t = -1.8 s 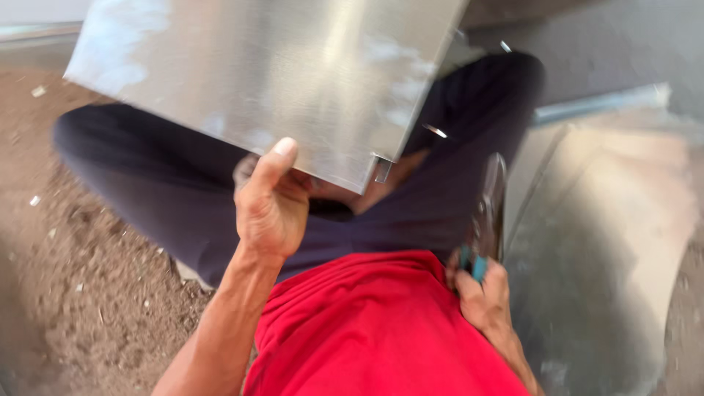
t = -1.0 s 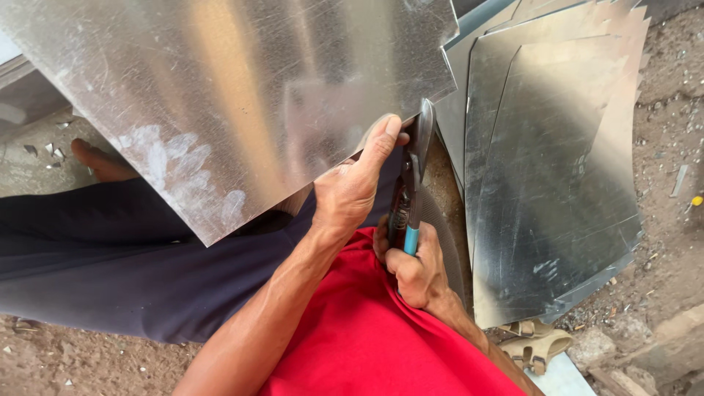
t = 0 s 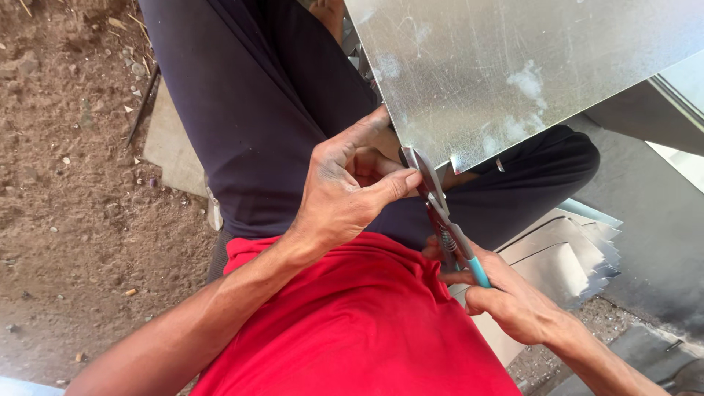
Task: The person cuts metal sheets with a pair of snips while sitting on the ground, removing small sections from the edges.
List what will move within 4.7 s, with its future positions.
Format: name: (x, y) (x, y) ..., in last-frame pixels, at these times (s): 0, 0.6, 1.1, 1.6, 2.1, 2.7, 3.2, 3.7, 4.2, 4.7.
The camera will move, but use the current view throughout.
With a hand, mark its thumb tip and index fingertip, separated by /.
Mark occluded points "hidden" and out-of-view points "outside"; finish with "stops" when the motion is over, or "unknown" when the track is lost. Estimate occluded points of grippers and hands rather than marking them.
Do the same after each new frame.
tin snips with teal handles: (442, 215) (477, 244) (458, 242) (472, 222) (447, 239) (455, 213) (439, 205) (475, 227) (482, 226) (413, 146)
shiny metal sheet with smudges: (506, 61) (513, 49) (634, 104) (633, 140) (663, 99) (610, 45) (633, 348) (552, 297) stops
left hand: (415, 175)/(397, 101) (460, 211)/(454, 159) (465, 121)/(465, 120) (472, 160)/(438, 137) (561, 105)/(556, 100) (543, 134)/(538, 115) (580, 344)/(560, 335) outside (397, 34)/outside (318, 90)/(310, 68)
right hand: (474, 301)/(430, 232) (474, 294)/(472, 288) (455, 308)/(446, 286) (486, 293)/(466, 264) (444, 294)/(438, 290) (452, 267)/(442, 267) (432, 259)/(431, 260) (464, 285)/(456, 285) (475, 277)/(460, 261) (456, 217)/(423, 184)

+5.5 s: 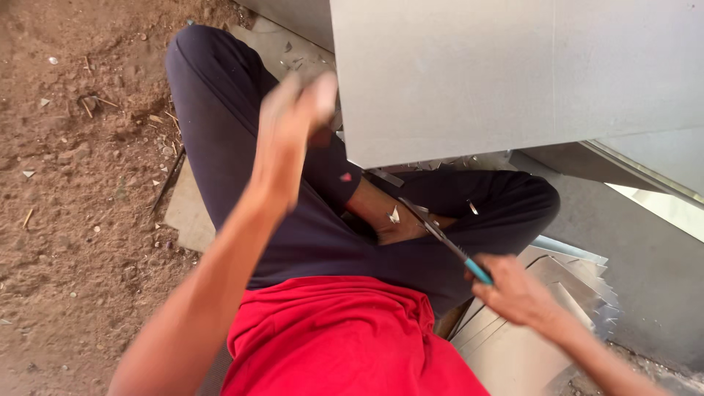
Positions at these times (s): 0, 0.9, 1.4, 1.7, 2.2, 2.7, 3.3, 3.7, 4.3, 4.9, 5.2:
tin snips with teal handles: (440, 234) (465, 259) (460, 257) (461, 260) (475, 311) (494, 277) (478, 283) (455, 271) (433, 257) (442, 263) (439, 250)
matte silver metal sheet: (506, 72) (530, 176) (535, 194) (533, 201) (497, 197) (415, 141) (423, 138) (480, 149) (472, 148) (477, 154) (468, 149)
left hand: (320, 94)/(329, 94) (460, 172)/(462, 172) (481, 193)/(483, 192) (485, 201)/(486, 193) (508, 176)/(487, 205) (529, 226)/(518, 220) (532, 212)/(519, 208) (436, 188)/(432, 184) (410, 182)/(406, 187) (426, 203)/(419, 209) (425, 205)/(416, 209)
right hand: (480, 287)/(474, 276) (465, 320)/(443, 293) (436, 310)/(425, 284) (440, 309)/(432, 297) (457, 358)/(440, 324) (469, 319)/(457, 291) (454, 330)/(445, 324) (466, 337)/(438, 292) (444, 313)/(429, 291) (452, 312)/(449, 304) (460, 300)/(449, 290)

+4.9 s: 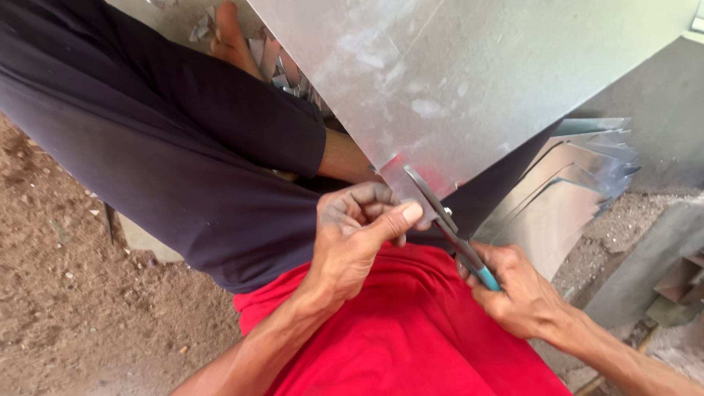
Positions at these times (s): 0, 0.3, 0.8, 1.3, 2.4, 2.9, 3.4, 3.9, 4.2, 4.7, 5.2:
tin snips with teal handles: (451, 231) (444, 223) (467, 244) (497, 220) (511, 214) (501, 222) (499, 211) (491, 210) (458, 240) (448, 224) (447, 221)
matte silver metal sheet: (462, 72) (452, 67) (485, 39) (443, 40) (443, 48) (466, 31) (447, 43) (442, 43) (461, 32) (470, 58) (457, 53)
left hand: (414, 209)/(407, 214) (413, 212)/(404, 215) (406, 192)/(399, 151) (533, 164)/(524, 151) (545, 170)/(538, 157) (541, 168)/(528, 146) (549, 169)/(533, 155) (554, 169)/(537, 154) (578, 177)/(549, 150) (425, 218)/(416, 207) (416, 215)/(392, 183)
right hand: (476, 289)/(470, 275) (481, 280)/(466, 266) (475, 288)/(468, 281) (473, 278)/(456, 228) (476, 257)/(466, 251) (476, 287)/(464, 234) (482, 283)/(466, 232) (470, 263)/(462, 260) (452, 282)/(444, 275) (446, 276)/(440, 271) (445, 276)/(440, 269)

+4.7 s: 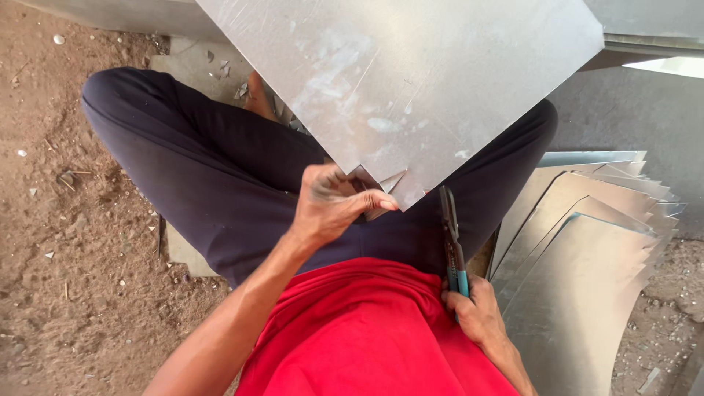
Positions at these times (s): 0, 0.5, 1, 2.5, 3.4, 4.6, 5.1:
tin snips with teal handles: (453, 244) (453, 242) (452, 242) (447, 231) (439, 233) (375, 193) (414, 218)
matte silver metal sheet: (412, 77) (406, 76) (415, 72) (408, 74) outside (345, 57) (337, 73)
left hand: (389, 195)/(387, 191) (386, 196)/(371, 174) (410, 215)/(399, 191) (382, 187)/(359, 162) (396, 102)/(400, 112) (290, 139)/(290, 120) (321, 115)/(340, 139)
right hand: (449, 294)/(446, 292) (450, 295)/(447, 290) (449, 295)/(448, 291) (476, 297)/(452, 265) (462, 293)/(457, 286) (399, 245)/(388, 237) (430, 268)/(408, 248)

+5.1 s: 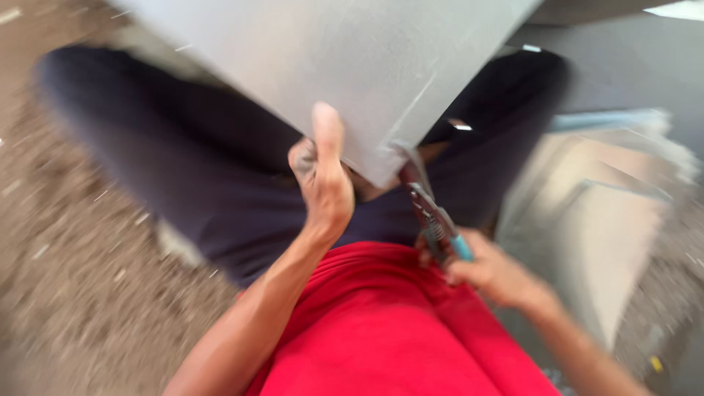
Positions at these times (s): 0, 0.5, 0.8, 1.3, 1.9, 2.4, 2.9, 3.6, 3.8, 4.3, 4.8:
tin snips with teal handles: (431, 215) (458, 218) (460, 218) (478, 213) (479, 226) (488, 222) (492, 224) (490, 232) (450, 248) (382, 227) (385, 225)
matte silver metal sheet: (352, 61) (362, 87) (362, 95) (352, 73) (320, 63) (351, 41) (421, 82) (427, 100) (381, 92) (314, 90) (307, 107)
left hand: (335, 111)/(355, 136) (456, 154)/(457, 152) (459, 156)/(460, 154) (443, 145)/(439, 144) (443, 162)/(432, 168) (456, 182)/(434, 133) (516, 167)/(510, 162) (515, 164)/(506, 162) (426, 151)/(423, 152) (300, 210)/(269, 160) (297, 219)/(288, 176)
right hand: (451, 269)/(424, 245) (439, 296)/(427, 230) (444, 288)/(428, 235) (496, 259)/(501, 244) (456, 276)/(449, 269) (464, 276)/(454, 266) (464, 278)/(451, 253) (464, 281)/(454, 264) (450, 310)/(426, 285) (432, 297)/(385, 237) (421, 277)/(416, 266)

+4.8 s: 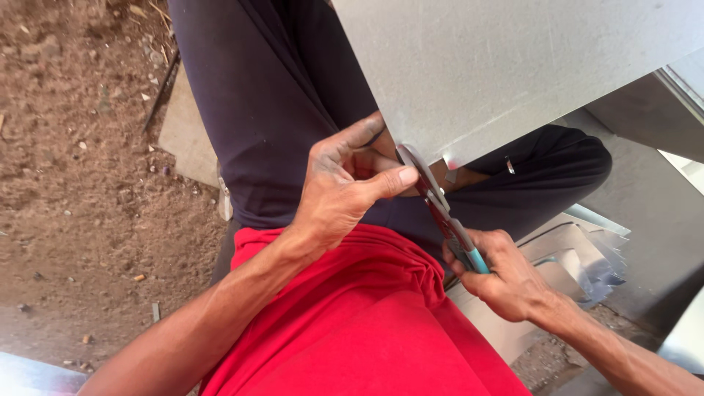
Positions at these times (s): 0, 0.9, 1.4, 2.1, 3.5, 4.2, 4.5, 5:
tin snips with teal handles: (443, 212) (515, 264) (542, 267) (541, 224) (520, 253) (550, 276) (557, 275) (571, 294)
matte silver metal sheet: (495, 61) (563, 87) (654, 112) (670, 143) (631, 342) (650, 392) stops
left hand: (412, 171)/(408, 122) (530, 199)/(513, 197) (454, 100)/(455, 87) (483, 167)/(447, 141) (551, 383)/(538, 355) (581, 355)/(532, 329) (586, 349)/(544, 324) (615, 306)/(580, 277)
right hand: (465, 273)/(459, 261) (465, 303)/(461, 297) (481, 305)/(469, 287) (489, 292)/(478, 281) (431, 288)/(427, 278) (450, 295)/(443, 290) (451, 295)/(447, 297) (573, 194)/(586, 182)

